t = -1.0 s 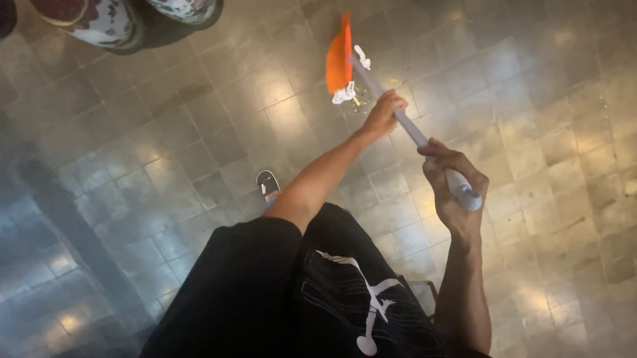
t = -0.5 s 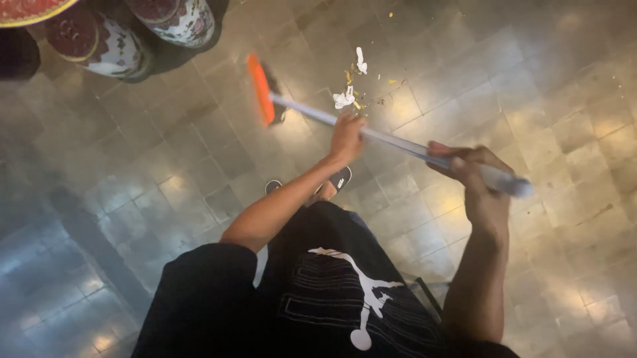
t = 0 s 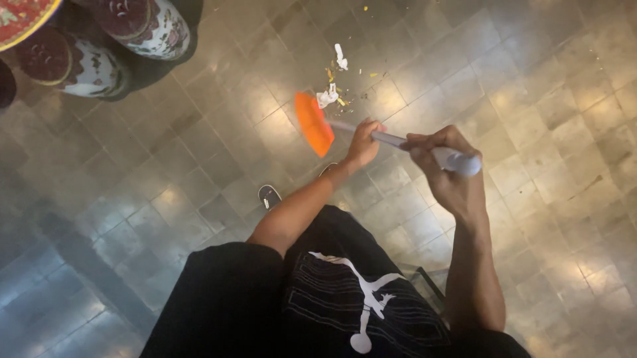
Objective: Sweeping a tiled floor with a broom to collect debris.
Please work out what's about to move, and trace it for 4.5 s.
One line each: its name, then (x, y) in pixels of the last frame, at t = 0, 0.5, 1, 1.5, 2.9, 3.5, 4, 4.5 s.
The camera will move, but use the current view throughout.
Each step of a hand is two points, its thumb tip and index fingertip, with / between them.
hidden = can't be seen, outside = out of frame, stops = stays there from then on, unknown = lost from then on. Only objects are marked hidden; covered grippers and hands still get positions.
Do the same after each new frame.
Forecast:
orange broom with gray handle: (363, 131) (386, 87) (292, 128) (384, 92) (254, 36) outside outside outside
pile of white paper scraps and crumbs: (333, 89) (360, 41) (369, 41) (359, 27) (382, 35) stops
left hand: (376, 134)/(380, 129) (409, 104)/(414, 101) (319, 134)/(324, 126) (394, 113)/(400, 110) (296, 67)/(300, 54) (257, 23)/(258, 12) (285, 12)/outside (293, 10)/outside
right hand: (415, 150)/(419, 148) (459, 178)/(466, 172) (404, 139)/(407, 141) (417, 151)/(421, 150) (333, 70)/(337, 72) (295, 18)/(292, 19) outside outside

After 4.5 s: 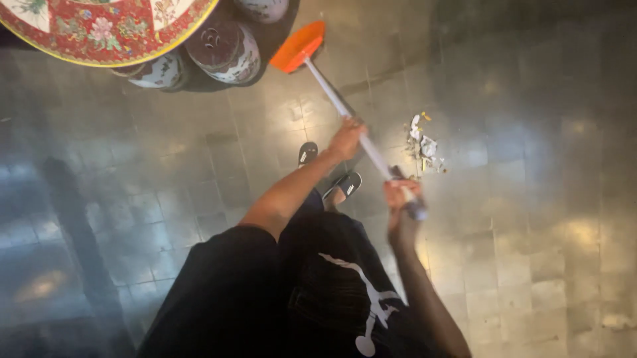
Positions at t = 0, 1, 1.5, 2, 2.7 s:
orange broom with gray handle: (343, 111) (359, 78) (330, 19) (336, 9) outside
left hand: (357, 144)/(365, 137) (377, 119)/(383, 107) (339, 69)/(353, 56) (347, 53)/(354, 48) (328, 22)/outside
right hand: (396, 189)/(397, 189) (398, 153)/(400, 153) (337, 144)/(351, 107) (368, 77)/(363, 78) outside

